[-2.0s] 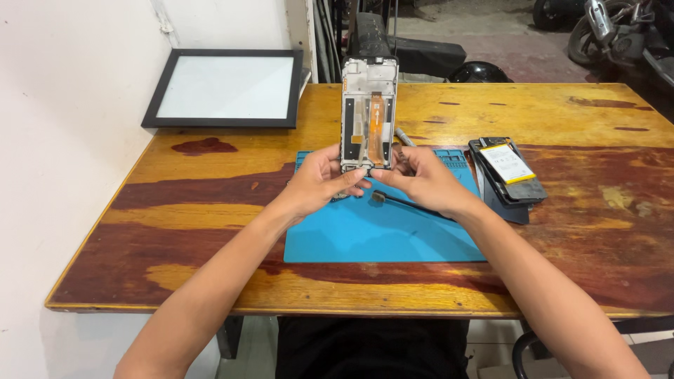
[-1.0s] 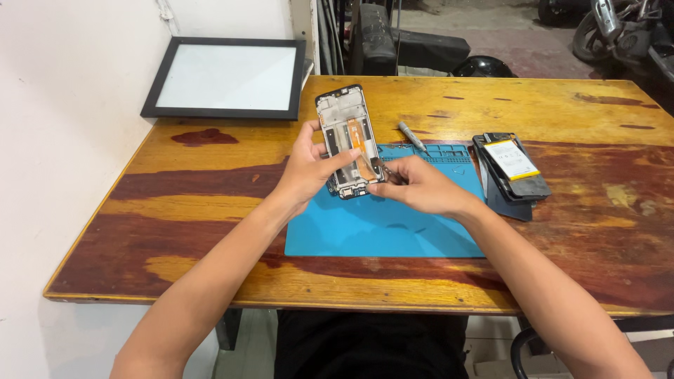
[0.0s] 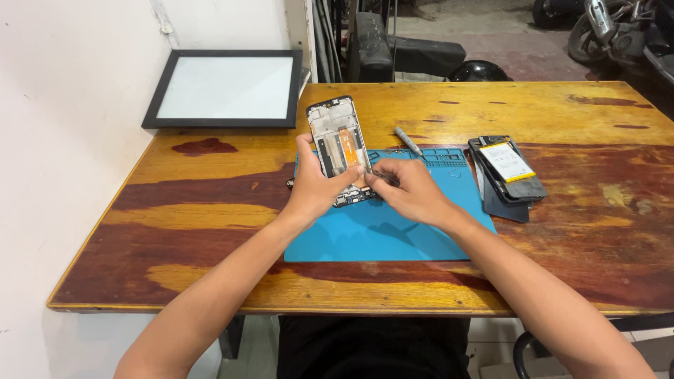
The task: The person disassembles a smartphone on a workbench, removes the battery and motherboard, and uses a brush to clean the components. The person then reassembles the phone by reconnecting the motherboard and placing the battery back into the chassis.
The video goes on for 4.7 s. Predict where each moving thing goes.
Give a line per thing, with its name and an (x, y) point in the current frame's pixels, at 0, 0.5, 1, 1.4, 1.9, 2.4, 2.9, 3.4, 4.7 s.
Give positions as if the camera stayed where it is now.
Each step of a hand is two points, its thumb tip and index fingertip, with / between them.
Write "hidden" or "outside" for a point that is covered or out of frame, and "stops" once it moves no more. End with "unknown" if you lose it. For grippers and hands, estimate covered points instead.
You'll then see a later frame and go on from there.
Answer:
phone frame with orange flex cable: (341, 151) (341, 155) (356, 165) (358, 168) (359, 176) (355, 182) (355, 180) (355, 172) (333, 190)
left hand: (358, 168)/(328, 139) (358, 165)/(328, 141) (371, 180)/(345, 149) (373, 183)/(348, 151) (365, 164)/(361, 152) (366, 170)/(360, 157) (361, 164)/(358, 152) (341, 157)/(351, 149) (361, 202)/(341, 162)
right hand: (368, 177)/(374, 187) (374, 179)/(375, 182) (368, 169)/(385, 172) (380, 161)/(387, 171) (379, 165)/(381, 168) (372, 170)/(379, 175) (376, 162)/(380, 176) (363, 191)/(350, 167) (404, 179)/(407, 175)

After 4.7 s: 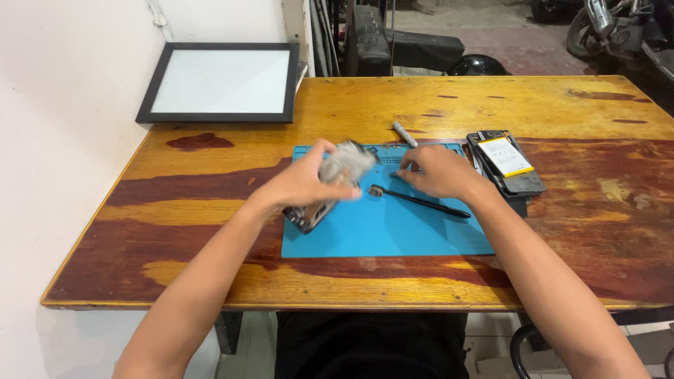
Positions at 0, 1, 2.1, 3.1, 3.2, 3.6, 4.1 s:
phone frame with orange flex cable: (331, 186) (341, 223) (353, 223) stops
phone motherboard: hidden (318, 175) hidden (332, 177) stops
white battery with yellow edges: (505, 157) (490, 154) (488, 126) (441, 149) (444, 152) (443, 159) (451, 168)
left hand: (358, 198)/(339, 158) (359, 245)/(367, 189) (348, 222)/(347, 195) (336, 198)/(328, 158) (337, 199)/(334, 156) (337, 195)/(338, 154) (340, 176)/(345, 155)
right hand: (401, 175)/(405, 171) (462, 167)/(499, 150) (480, 146)/(508, 113) (447, 173)/(453, 156) (448, 175)/(458, 161) (442, 178)/(454, 168) (436, 168)/(448, 143)

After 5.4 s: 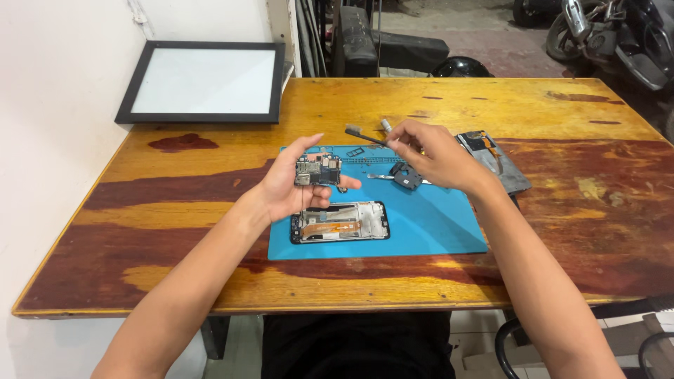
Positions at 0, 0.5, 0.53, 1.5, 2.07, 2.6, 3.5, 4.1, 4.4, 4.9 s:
phone motherboard: (318, 169) (321, 169) (322, 167) (325, 158) (325, 159) (325, 158) (329, 160) (342, 161) (340, 158) (333, 156)
black cleaning brush: (392, 145) (375, 161) (375, 160) (378, 157) (377, 157) (376, 157) (378, 157) (381, 141) stops
left hand: (315, 135)/(336, 165) (312, 130)/(337, 155) (311, 130)/(337, 155) (327, 150)/(327, 146) (328, 153)/(328, 147) (329, 155)/(328, 149) (329, 152)/(333, 150) (334, 169)/(344, 159) (333, 169)/(338, 166) (327, 168)/(331, 161)
right hand: (390, 146)/(391, 140) (374, 159)/(377, 166) (373, 160)/(378, 168) (373, 156)/(377, 159) (371, 157)/(376, 160) (370, 157)/(378, 162) (369, 157)/(376, 159) (382, 134)/(377, 155) (382, 141)/(382, 161) (376, 148)/(368, 155)

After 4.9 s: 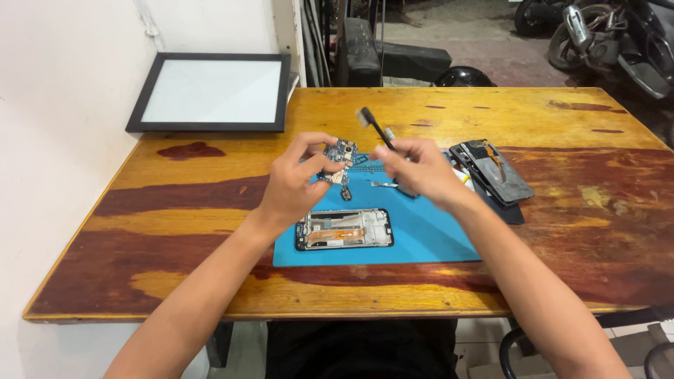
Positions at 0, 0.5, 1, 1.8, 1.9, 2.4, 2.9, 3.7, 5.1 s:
phone motherboard: (338, 161) (350, 165) (346, 166) (327, 156) (328, 156) (327, 154) (327, 153) (331, 155) (348, 173)
black cleaning brush: (389, 146) (382, 157) (380, 156) (379, 160) (379, 162) (383, 157) (381, 159) (377, 160) (404, 186)
left hand: (331, 172)/(335, 166) (348, 174)/(336, 136) (347, 160)/(356, 158) (335, 154)/(340, 147) (335, 155)/(340, 148) (333, 153)/(336, 146) (332, 152)/(337, 144) (336, 159)/(338, 147) (352, 174)/(347, 159)
right hand: (380, 153)/(372, 160) (366, 166)/(372, 173) (364, 167)/(365, 173) (372, 159)/(375, 180) (372, 160)/(377, 180) (377, 157)/(384, 167) (375, 158)/(381, 171) (370, 160)/(378, 169) (384, 186)/(394, 168)

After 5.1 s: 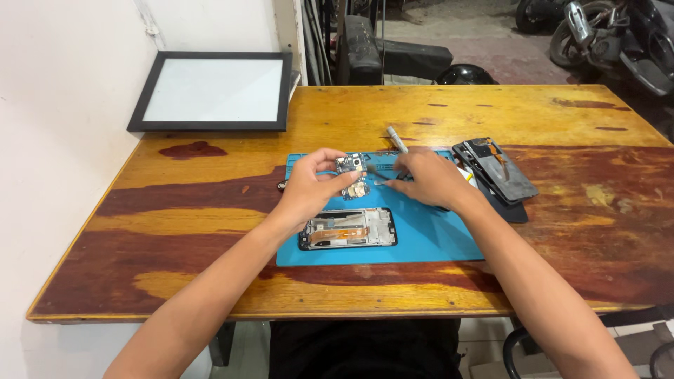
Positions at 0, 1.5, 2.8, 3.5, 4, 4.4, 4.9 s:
phone motherboard: (353, 175) (392, 213) (407, 196) (405, 200) (405, 196) (407, 197) (399, 207)
left hand: (357, 175)/(352, 161) (368, 263)/(374, 235) (380, 251)/(379, 246) (379, 250)/(376, 247) (377, 250)/(381, 238) (384, 253)/(385, 248) (366, 245)/(364, 242)
right hand: (388, 187)/(398, 169) (399, 238)/(393, 198) (407, 223)/(406, 185) (404, 226)/(406, 189) (404, 223)/(408, 186) (406, 222)/(409, 185) (404, 232)/(399, 194)

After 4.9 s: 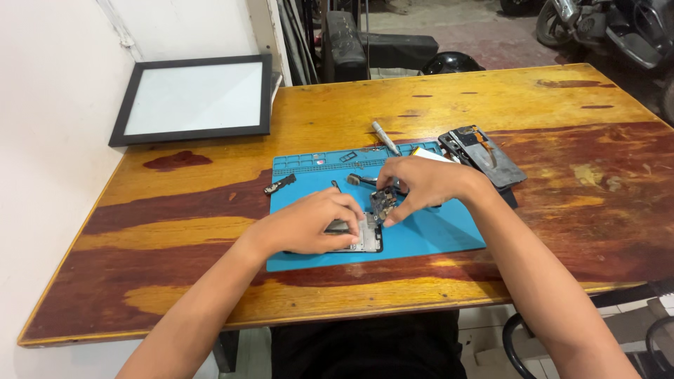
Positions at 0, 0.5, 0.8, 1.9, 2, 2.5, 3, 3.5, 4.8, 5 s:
phone motherboard: (385, 203) (379, 222) (374, 227) (366, 226) (365, 228) (377, 223) (370, 221) stops
right hand: (391, 228)/(385, 190) (391, 244)/(377, 206) (386, 249)/(374, 213) (372, 255)/(370, 213) (370, 256)/(365, 210) (382, 245)/(371, 207) (376, 242)/(369, 203) (376, 247)/(370, 206) (373, 249)/(365, 211) (372, 249)/(364, 212)

